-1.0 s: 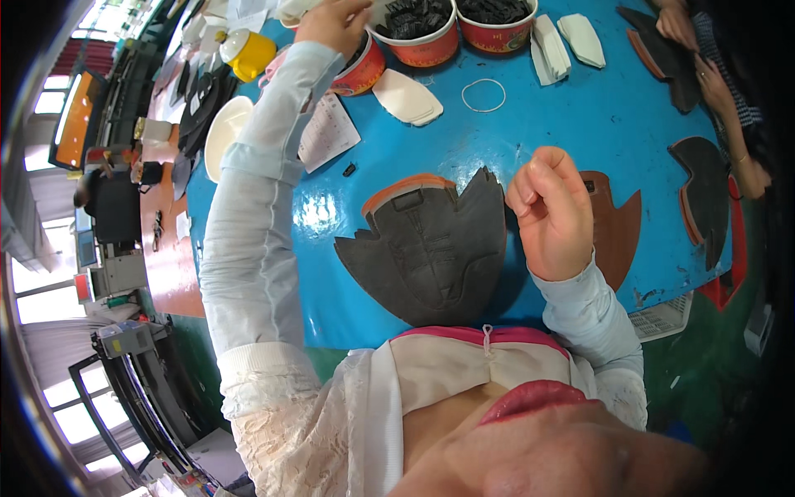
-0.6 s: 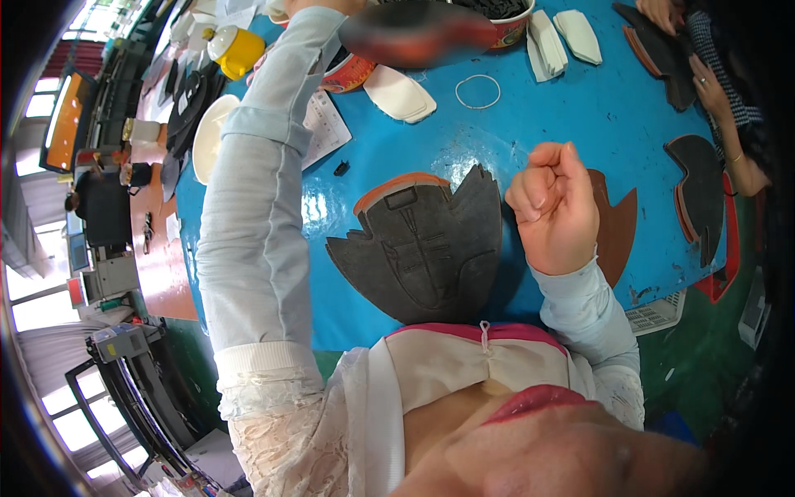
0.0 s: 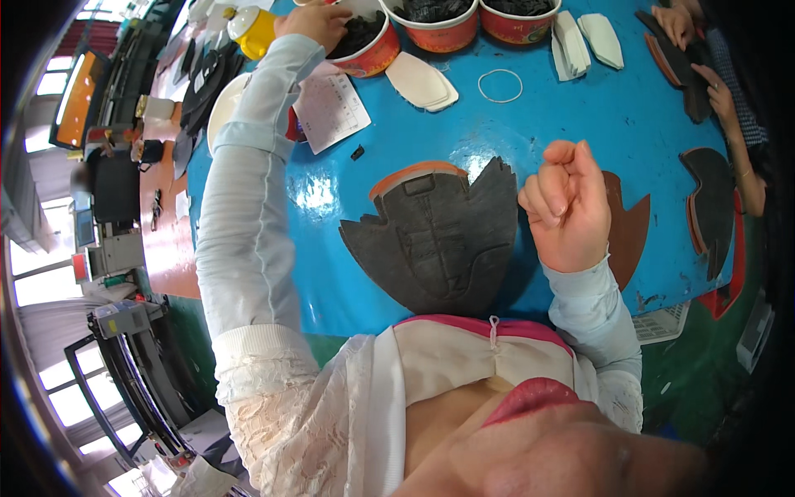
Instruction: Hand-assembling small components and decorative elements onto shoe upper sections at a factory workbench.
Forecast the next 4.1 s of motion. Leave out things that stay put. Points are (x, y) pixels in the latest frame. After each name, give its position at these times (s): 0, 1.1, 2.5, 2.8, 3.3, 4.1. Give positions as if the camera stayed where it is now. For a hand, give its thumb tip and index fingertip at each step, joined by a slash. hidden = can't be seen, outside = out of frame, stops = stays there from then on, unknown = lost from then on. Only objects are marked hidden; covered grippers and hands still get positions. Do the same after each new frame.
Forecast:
small black trim pieces: hidden hidden hidden hidden (419, 71) (457, 217)
left hand: (336, 23)/(337, 14) (324, 5)/(312, 1) outside/(322, 5) outside (404, 48)/(417, 45) (460, 231)/(456, 207)
right hand: (585, 145)/(550, 156) (565, 121)/(542, 132) (557, 118)/(532, 127) (550, 120)/(524, 128) (548, 141)/(532, 123) (479, 224)/(477, 206)

